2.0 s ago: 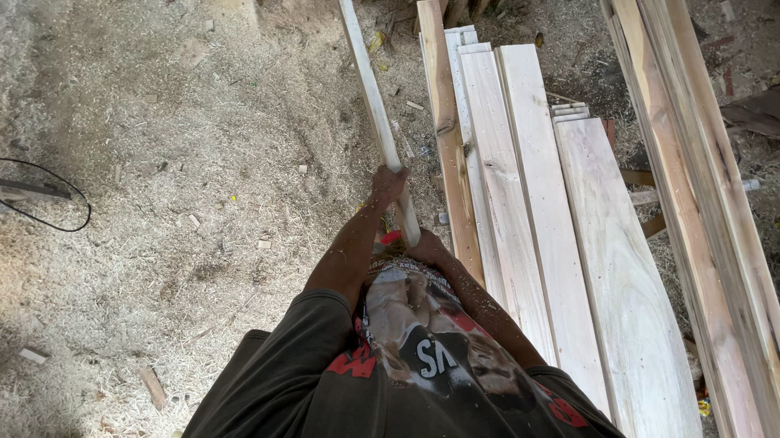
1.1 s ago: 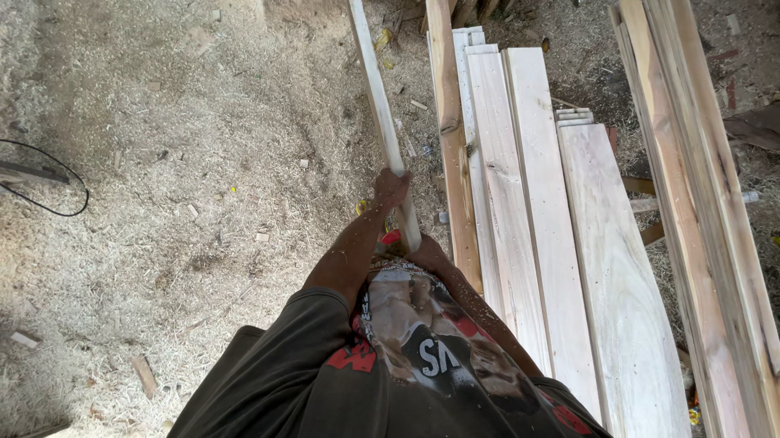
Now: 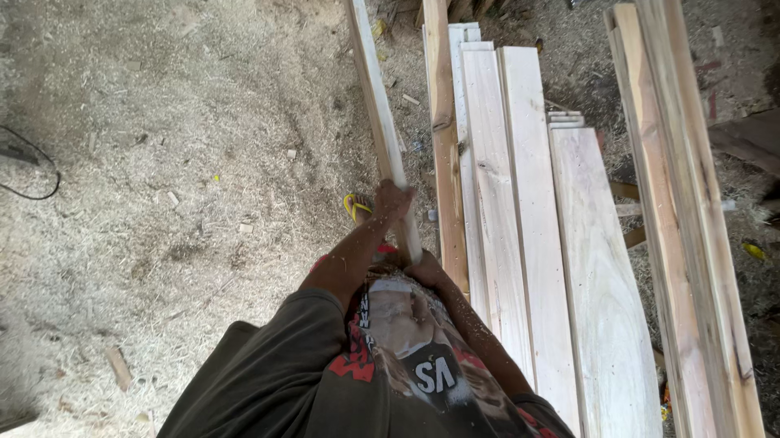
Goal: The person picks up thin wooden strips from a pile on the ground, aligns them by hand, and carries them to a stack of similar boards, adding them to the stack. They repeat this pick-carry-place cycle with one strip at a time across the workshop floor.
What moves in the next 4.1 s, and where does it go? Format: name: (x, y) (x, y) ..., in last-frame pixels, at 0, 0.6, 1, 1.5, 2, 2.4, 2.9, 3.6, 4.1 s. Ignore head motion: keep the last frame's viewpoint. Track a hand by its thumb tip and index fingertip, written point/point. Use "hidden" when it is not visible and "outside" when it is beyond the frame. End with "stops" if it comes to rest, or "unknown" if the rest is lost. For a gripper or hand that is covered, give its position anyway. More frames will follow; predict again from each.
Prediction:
long pale wooden board: (383, 124) (375, 117) (375, 112) (372, 114) (371, 115) (374, 113) (376, 114) (365, 112) (358, 105)
left hand: (415, 185)/(388, 182) (409, 170)/(393, 165) (407, 161)/(387, 162) (404, 162)/(381, 161) (401, 161)/(387, 158) (402, 151)/(384, 154) (406, 148)/(383, 149) (392, 141)/(372, 146) (386, 132)/(367, 142)
right hand: (398, 268)/(400, 251) (383, 251)/(392, 235) (381, 251)/(397, 227) (378, 251)/(390, 233) (373, 251)/(387, 228) (375, 244)/(392, 211) (377, 244)/(391, 209) (366, 238)/(382, 198) (358, 231)/(375, 201)

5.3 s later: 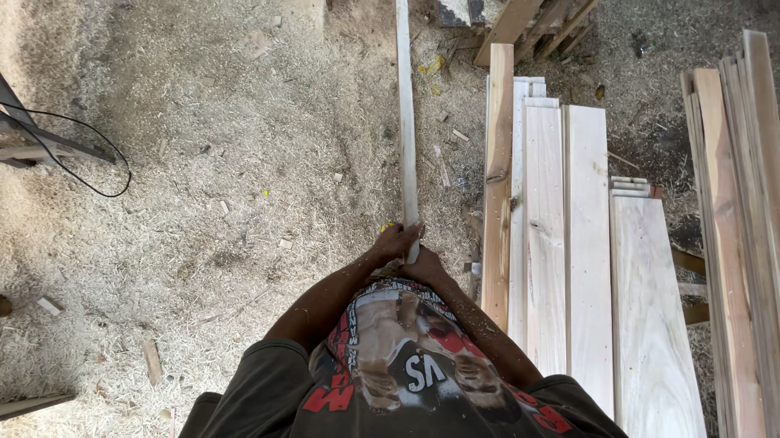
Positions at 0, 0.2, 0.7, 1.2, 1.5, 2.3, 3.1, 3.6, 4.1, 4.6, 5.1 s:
long pale wooden board: (407, 129) (408, 128) (409, 126) (412, 122) (409, 117) (406, 104) (401, 108) (405, 99) (404, 83) (402, 85) (406, 91)
left hand: (421, 222)/(418, 238) (421, 219)/(419, 235) (420, 212)/(418, 230) (427, 211)/(420, 232) (421, 208)/(418, 226) (419, 190)/(415, 213) (423, 178)/(414, 208) (425, 184)/(414, 197) (420, 177)/(412, 193) (412, 175)/(408, 191) (418, 180)/(414, 205)
right hand: (393, 269)/(405, 250) (396, 267)/(406, 251) (396, 262)/(410, 249) (401, 261)/(413, 247) (395, 257)/(409, 242) (390, 239)/(404, 229) (379, 226)/(389, 213) (380, 239)/(391, 227) (384, 208)/(397, 198) (386, 221)/(393, 207) (394, 221)/(407, 208)

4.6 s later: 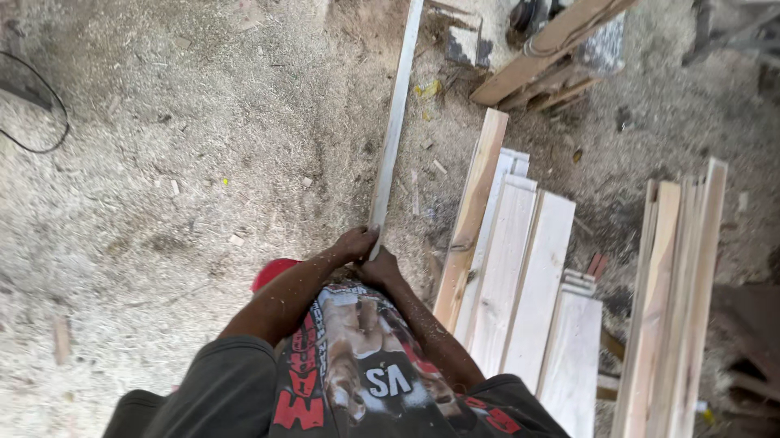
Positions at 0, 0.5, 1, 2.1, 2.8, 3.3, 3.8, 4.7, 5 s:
long pale wooden board: (392, 129) (395, 133) (393, 126) (396, 104) (399, 89) (400, 75) (403, 61) (408, 37) (409, 30)
left hand: (382, 223)/(375, 234) (387, 231)/(378, 250) (381, 225)/(372, 240) (385, 199)/(380, 217) (389, 184)/(382, 203) (389, 172)/(383, 196) (392, 161)/(377, 189) (397, 142)/(385, 172) (397, 135)/(385, 167)
right hand: (346, 266)/(356, 249) (354, 266)/(371, 250) (348, 258)/(366, 239) (352, 232)/(371, 217) (353, 217)/(375, 201) (352, 206)/(372, 188) (353, 195)/(368, 177) (359, 178)/(372, 163) (360, 174)/(369, 160)

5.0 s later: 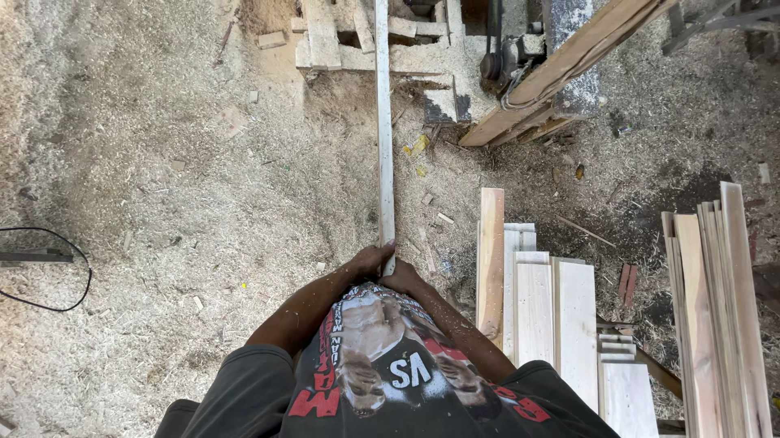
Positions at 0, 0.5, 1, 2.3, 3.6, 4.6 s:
long pale wooden board: (385, 136) (385, 123) (382, 112) (383, 91) (386, 85) (385, 66)
left hand: (397, 237)/(392, 265) (398, 228)/(393, 253) (394, 220)/(390, 246) (395, 203)/(392, 230) (397, 192)/(394, 214) (393, 175)/(385, 202)
right hand: (370, 284)/(375, 262) (371, 273)/(375, 253) (366, 263)/(371, 242) (364, 249)/(372, 235) (374, 236)/(379, 219) (371, 217)/(379, 203)

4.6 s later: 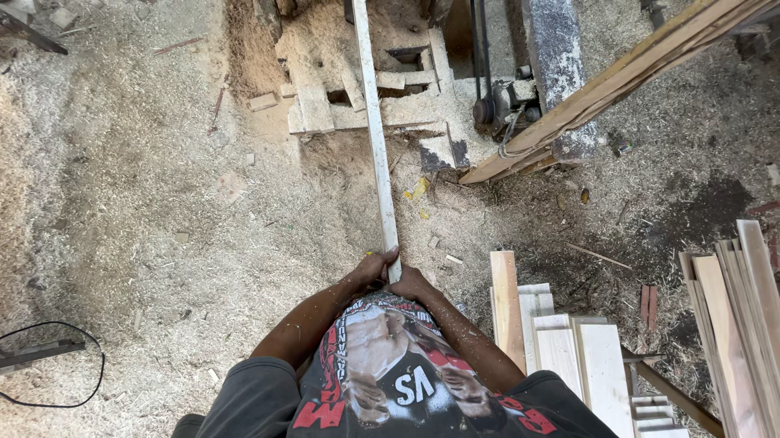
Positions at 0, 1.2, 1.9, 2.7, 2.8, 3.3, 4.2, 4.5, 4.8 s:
long pale wooden board: (378, 140) (376, 120) (376, 113) (376, 108) (376, 108) (378, 111) (378, 110) (376, 106) (376, 100)
left hand: (398, 246)/(392, 274) (395, 230)/(395, 258) (397, 224)/(397, 251) (398, 218)/(398, 243) (398, 217)/(397, 242) (403, 215)/(402, 240) (402, 214)/(403, 233) (400, 210)/(404, 230) (399, 205)/(403, 224)
right hand: (380, 292)/(386, 272) (379, 277)/(382, 256) (377, 269)/(382, 251) (380, 265)/(387, 249) (379, 263)/(385, 246) (376, 263)/(392, 241) (378, 252)/(391, 228) (375, 248)/(388, 225) (374, 246)/(388, 221)

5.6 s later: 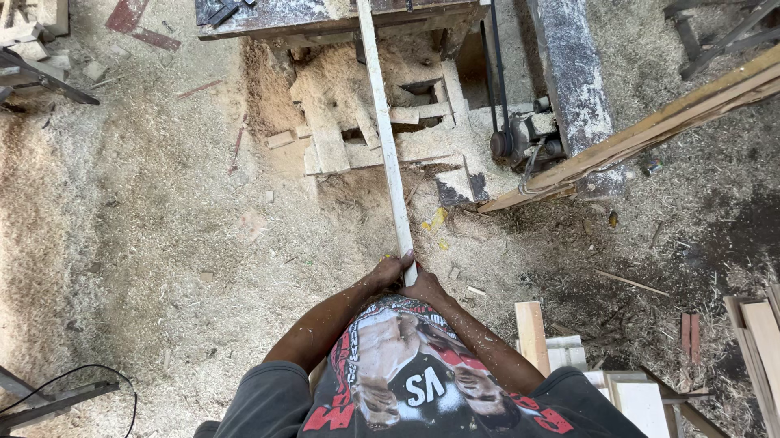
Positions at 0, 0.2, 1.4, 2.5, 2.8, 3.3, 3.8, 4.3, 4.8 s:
long pale wooden board: (388, 141) (388, 140) (384, 126) (381, 115) (380, 111) (380, 106) (379, 99) (377, 92) (377, 87)
left hand: (415, 249)/(415, 272) (415, 248)/(415, 270) (413, 235)/(409, 252) (411, 223)/(407, 243) (411, 219)/(405, 240) (410, 213)/(406, 238) (408, 206)/(404, 228) (405, 199)/(404, 222) (404, 194)/(403, 217)
right hand: (392, 291)/(407, 261) (393, 290)/(406, 260) (392, 280)/(401, 253) (385, 264)/(394, 245) (381, 261)/(394, 243) (379, 255)/(393, 240) (376, 249)/(389, 235) (373, 241)/(390, 230) (372, 232)/(390, 221)

